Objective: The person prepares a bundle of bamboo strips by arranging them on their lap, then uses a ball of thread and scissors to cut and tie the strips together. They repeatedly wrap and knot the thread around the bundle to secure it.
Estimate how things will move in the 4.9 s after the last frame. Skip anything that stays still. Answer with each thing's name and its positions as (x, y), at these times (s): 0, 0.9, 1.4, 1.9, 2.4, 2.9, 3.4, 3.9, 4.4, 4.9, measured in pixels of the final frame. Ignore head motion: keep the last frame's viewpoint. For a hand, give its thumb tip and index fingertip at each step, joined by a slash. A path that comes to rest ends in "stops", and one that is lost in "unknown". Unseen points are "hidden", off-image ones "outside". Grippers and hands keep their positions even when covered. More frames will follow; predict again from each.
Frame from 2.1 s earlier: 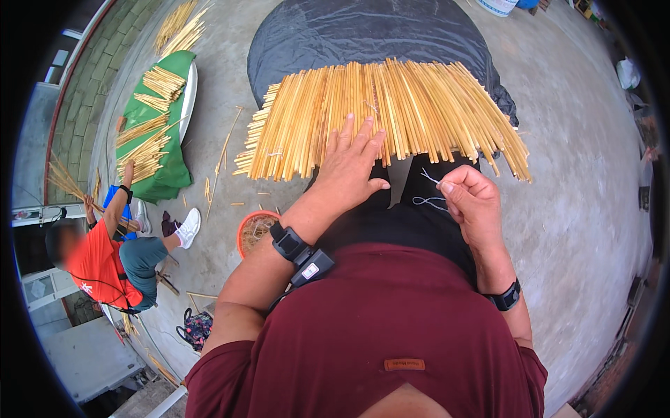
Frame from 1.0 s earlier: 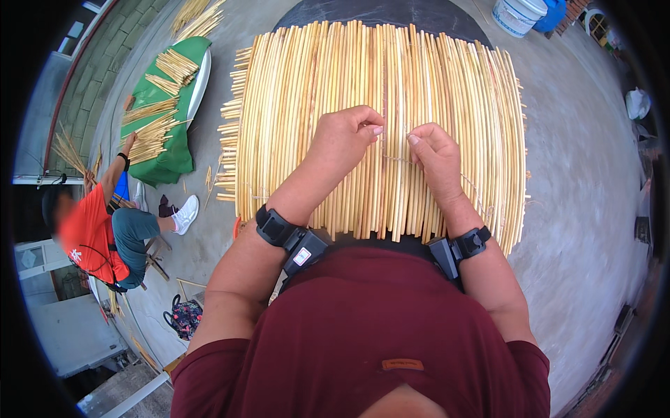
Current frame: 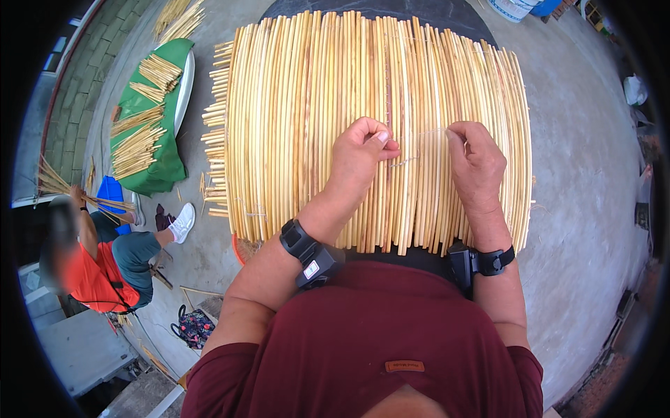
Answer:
thin grey thread: (408, 157) (435, 135) (402, 157) (402, 157) (401, 155) (396, 157) (407, 152) (405, 155) (408, 158) (411, 166)
left hand: (385, 131)/(391, 134) (388, 133)/(390, 135) (381, 130)/(393, 127) (396, 142)/(396, 137) (394, 142)/(396, 142) (391, 138)/(394, 141) (403, 155)/(402, 156) (401, 152)/(401, 153) (403, 156)/(401, 158) (401, 149)/(400, 149)
right hand: (457, 137)/(453, 127) (523, 125)/(512, 102) (410, 148)/(408, 153) (413, 148)/(409, 153) (405, 155)/(398, 134) (409, 160)/(410, 155) (415, 141)/(416, 137) (412, 154)/(414, 149) (417, 155)/(419, 154) (427, 147)/(427, 148)

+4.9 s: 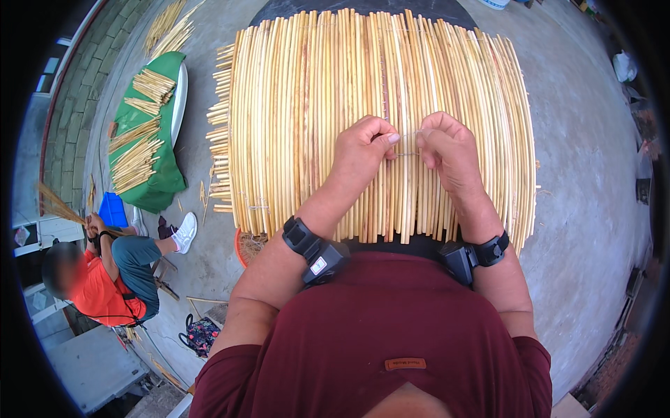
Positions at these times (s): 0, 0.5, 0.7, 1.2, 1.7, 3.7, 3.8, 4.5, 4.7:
thin grey thread: (407, 153) (408, 142) (407, 141) (411, 156) (402, 138) (397, 140) (397, 139) (391, 153) (391, 149)
left hand: (396, 138)/(396, 138) (401, 142)/(404, 141) (396, 140)/(400, 141) (390, 154)/(394, 142) (387, 142)/(385, 140) (378, 146)/(376, 146) (379, 146)/(377, 146) (385, 154)/(383, 149) (383, 157)/(382, 139)
right hand: (421, 132)/(421, 133) (412, 142)/(414, 136) (410, 144)/(413, 131) (440, 126)/(438, 130) (412, 137)/(412, 141) (407, 143)/(410, 146) (406, 143)/(409, 146) (401, 153)/(404, 153) (401, 149)/(406, 152)

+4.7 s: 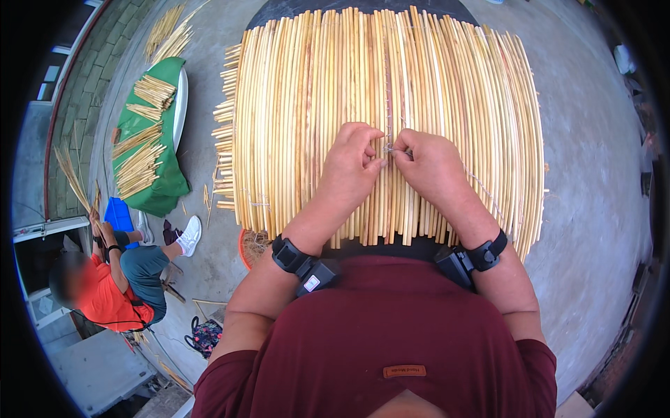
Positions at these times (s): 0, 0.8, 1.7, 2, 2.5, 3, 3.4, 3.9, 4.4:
thin grey thread: (389, 149) (390, 151) (398, 158) (404, 169) (390, 171) (392, 167) (393, 164) (393, 162) (406, 164)
left hand: (382, 159)/(381, 140) (365, 143)/(362, 144) (381, 155)/(381, 148) (395, 171)/(396, 155) (385, 171)/(388, 166) (387, 174)/(388, 169) (389, 173)/(386, 172) (385, 178)/(386, 178) (387, 186)/(388, 184)
right hand: (400, 150)/(405, 152) (412, 156)/(416, 157) (415, 167)/(416, 167) (413, 172)/(416, 171) (401, 166)/(404, 158) (403, 154)/(411, 156) (403, 156)/(410, 151) (404, 160)/(411, 152) (416, 136)/(417, 131)

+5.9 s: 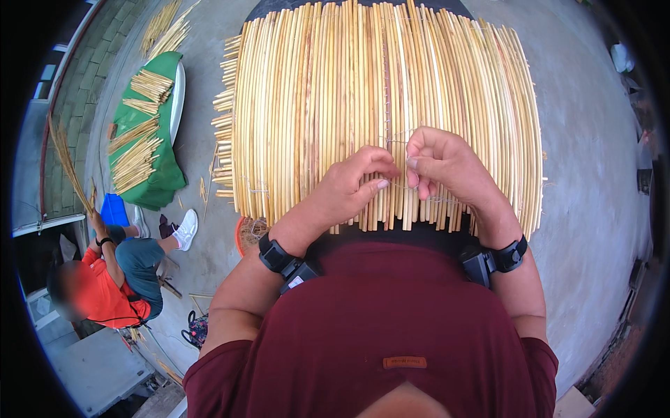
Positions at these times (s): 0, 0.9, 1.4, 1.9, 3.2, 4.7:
left hand: (378, 177)/(390, 160) (385, 139)/(383, 139) (389, 142)/(390, 143) (387, 138)/(388, 139) (394, 155)/(392, 152) (387, 146)/(389, 150)
right hand: (411, 160)/(416, 165) (408, 146)/(402, 145) (398, 163)/(393, 135) (401, 158)/(400, 153) (401, 153)/(405, 152) (403, 154)/(403, 147)

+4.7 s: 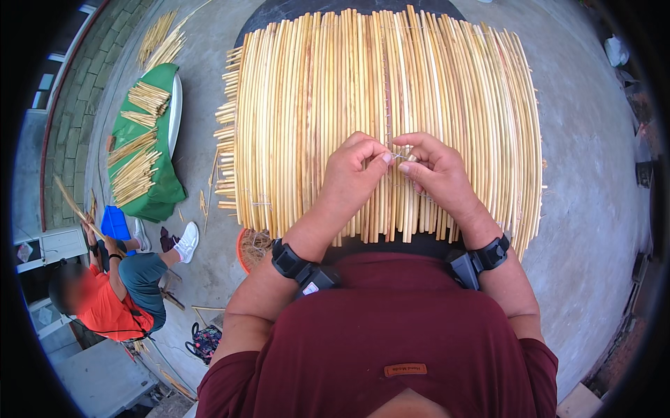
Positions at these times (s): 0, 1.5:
right hand: (401, 164)/(401, 157) (409, 152)/(410, 156)

